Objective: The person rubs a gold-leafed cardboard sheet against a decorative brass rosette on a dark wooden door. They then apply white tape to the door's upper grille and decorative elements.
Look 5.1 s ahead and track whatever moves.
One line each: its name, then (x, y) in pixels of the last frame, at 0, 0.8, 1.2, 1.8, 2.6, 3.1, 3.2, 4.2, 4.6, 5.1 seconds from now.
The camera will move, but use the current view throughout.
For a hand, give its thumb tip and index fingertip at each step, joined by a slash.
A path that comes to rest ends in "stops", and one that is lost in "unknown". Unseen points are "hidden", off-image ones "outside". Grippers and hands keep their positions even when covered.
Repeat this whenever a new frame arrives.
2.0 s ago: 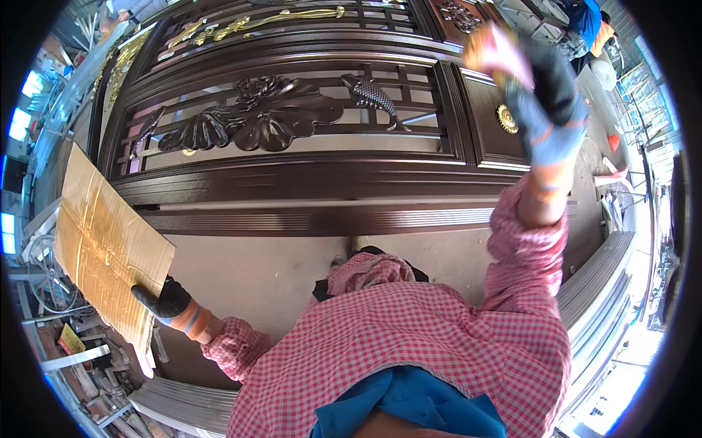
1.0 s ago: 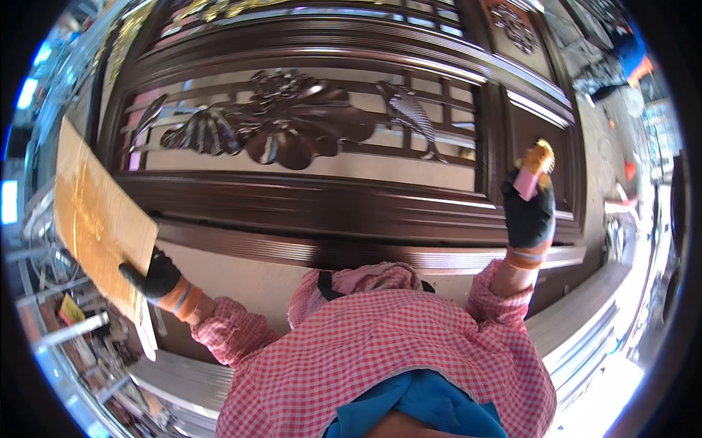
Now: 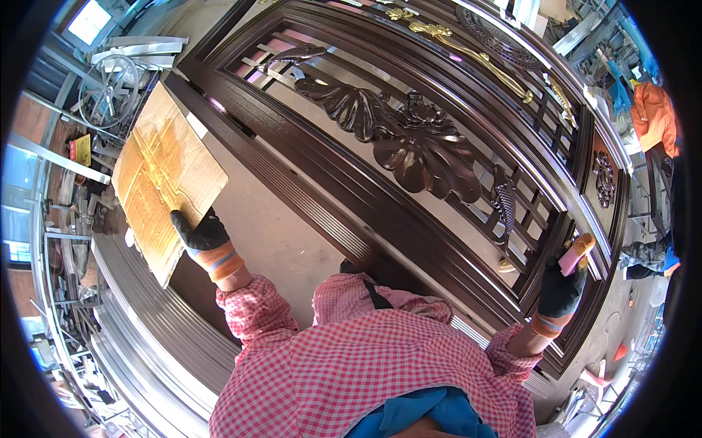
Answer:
gold-coated cardboard sheet: (167, 181) (154, 178) (171, 119) (201, 78) (361, 86) (258, 176) (396, 241) outside hidden (198, 355)
small pink sponge: (576, 254) (563, 287) (550, 291) (503, 263) (456, 214) (393, 247) (396, 276) (378, 412) outside (207, 337)
left hand: (172, 216)/(175, 198) (163, 216)/(175, 190) (169, 151)/(181, 136) (191, 113)/(205, 104) (341, 173)/(360, 158) (373, 246)/(396, 227) (371, 240)/(390, 228) (390, 328)/(412, 345) (416, 364)/(397, 378) (434, 312)/(429, 315)
right hand: (555, 260)/(571, 248) (542, 286)/(557, 280) (525, 287)/(542, 281) (489, 260)/(505, 260) (452, 244)/(478, 235) (401, 255)/(425, 239) (400, 275)/(433, 260) (331, 370)/(347, 369) (299, 362)/(304, 372) (223, 303)/(220, 308)

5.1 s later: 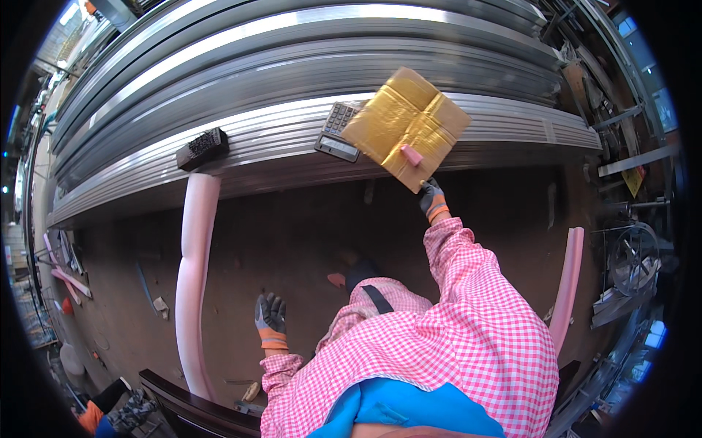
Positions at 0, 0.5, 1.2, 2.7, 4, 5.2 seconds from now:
gold-coated cardboard sheet: (406, 128) (460, 136) (444, 181) stops
small pink sponge: (411, 154) (453, 148) (446, 160) hidden hidden hidden
pair of black and orange work gloves: hidden hidden hidden (181, 352) (105, 342) (67, 343)
left hand: (259, 301)/(261, 294) (296, 288)/(291, 284) (276, 313)/(276, 307) (170, 369)/(177, 367) (110, 361)/(112, 359) (64, 353)/(60, 345)
right hand: (420, 181)/(419, 175) (440, 170)/(440, 168) (391, 211)/(385, 210) (192, 262)/(184, 259) (90, 336)/(98, 344) (61, 338)/(65, 339)

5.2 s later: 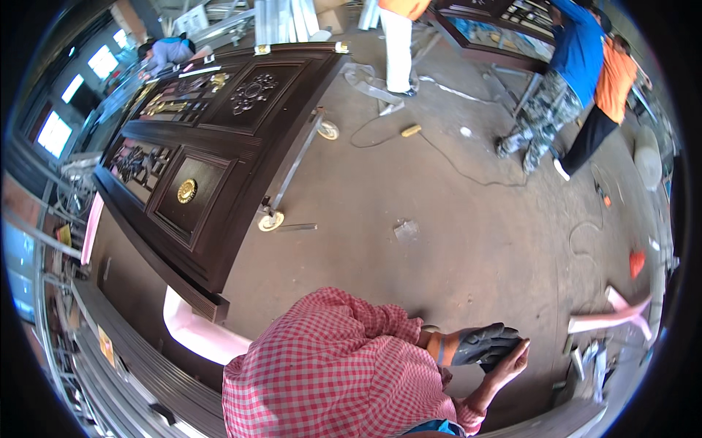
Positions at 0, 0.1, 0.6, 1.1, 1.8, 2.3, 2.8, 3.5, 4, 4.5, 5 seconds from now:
pair of black and orange work gloves: (488, 347) (506, 331) (589, 273) (609, 251) (643, 251) (654, 221) (658, 205) (656, 195) (651, 203) (643, 223) (634, 236)
left hand: (498, 326)/(520, 334) (515, 313)/(534, 318) (599, 252)/(613, 260) (611, 247)/(619, 258) (643, 242)/(648, 233) (652, 225)/(650, 225) (658, 203)/(657, 204) (657, 191)/(655, 196) (652, 201)/(649, 201) (644, 222)/(642, 223) (637, 240)/(635, 242)
right hand: (531, 339)/(514, 342) (545, 318)/(528, 319) (610, 262)/(599, 266) (630, 245)/(624, 251) (646, 254)/(647, 257) (658, 217)/(659, 217) (660, 240)/(661, 241) (660, 209)/(661, 210) (644, 235)/(644, 238) (638, 251)/(637, 251) (641, 251)/(640, 250)

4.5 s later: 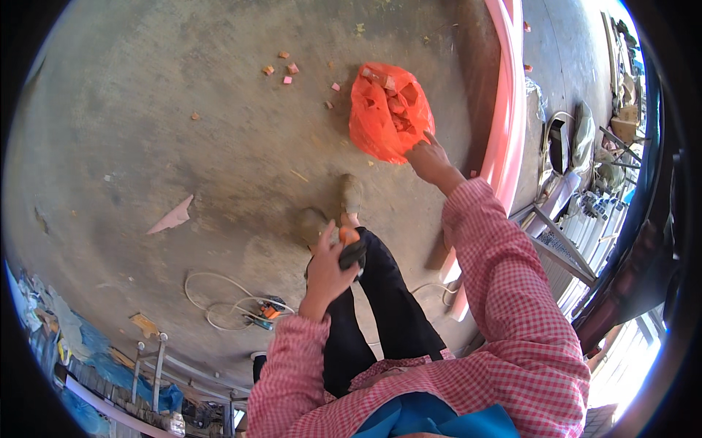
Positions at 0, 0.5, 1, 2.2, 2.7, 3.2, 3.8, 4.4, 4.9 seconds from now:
pair of black and orange work gloves: (351, 250) (362, 198) (353, 222) (321, 288) outside outside outside (462, 431) (462, 426)
red plastic bag: (391, 113) (399, 145) (403, 148) (410, 135) (410, 135) (410, 135) (410, 135) (410, 135) hidden
roll of whitish tape: hidden hidden hidden (420, 178) (561, 434) outside outside (475, 431) (469, 425)
left hand: (355, 263)/(349, 243) (389, 208)/(391, 203) (373, 231)/(372, 215) (327, 295)/(309, 271) (488, 433)/(480, 415) outside outside (481, 423)/(473, 426) (472, 418)/(468, 422)
right hand: (417, 164)/(408, 155) (435, 197)/(425, 190) (431, 206)/(426, 194) (428, 210)/(426, 202) outside/(542, 437) outside outside outside/(475, 434) (471, 430)/(472, 427)

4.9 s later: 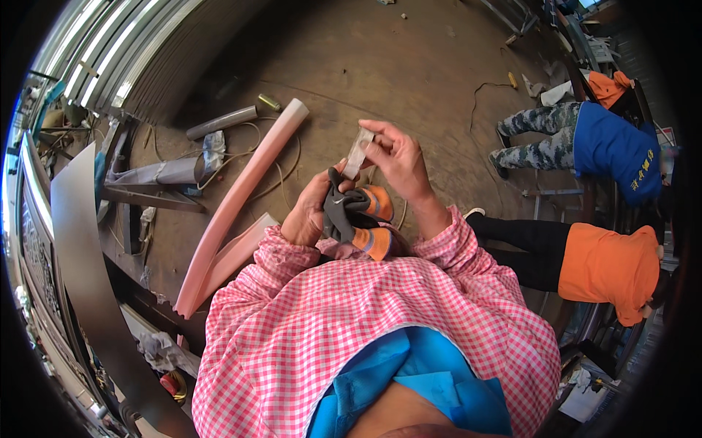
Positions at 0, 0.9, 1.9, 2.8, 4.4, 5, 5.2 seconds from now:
pair of black and orange work gloves: (356, 217) (426, 51) outside outside outside outside outside
roll of whitish tape: (359, 153) (421, 10) outside outside outside stops
left hand: (341, 158)/(350, 170) (408, 20)/(419, 27) outside outside outside outside outside
right hand: (363, 148)/(362, 123) (437, 9)/(437, 3) outside outside outside stops

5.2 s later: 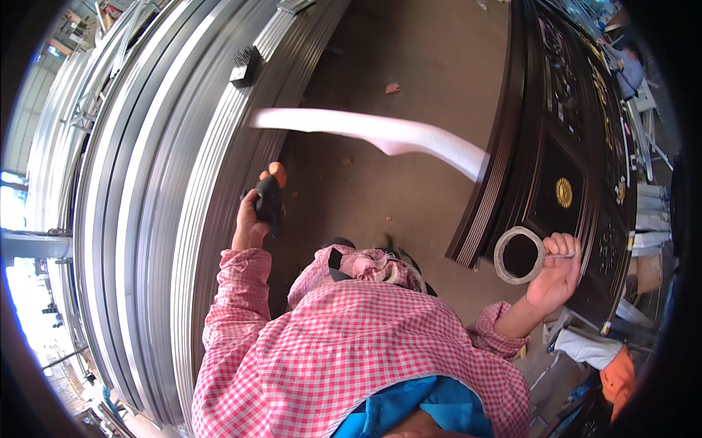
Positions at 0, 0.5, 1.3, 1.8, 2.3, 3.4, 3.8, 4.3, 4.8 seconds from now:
pair of black and orange work gloves: (271, 197) (233, 118) (271, 42) (282, 47) hidden hidden hidden hidden hidden
roll of whitish tape: (519, 255) (483, 90) outside outside outside outside outside outside outside
left hand: (259, 187)/(268, 185) (221, 115)/(229, 109) (269, 41)/(257, 45) (285, 50)/(271, 44) outside outside outside outside outside
right hand: (577, 256)/(575, 256) (535, 72)/(535, 76) outside outside outside outside outside outside outside

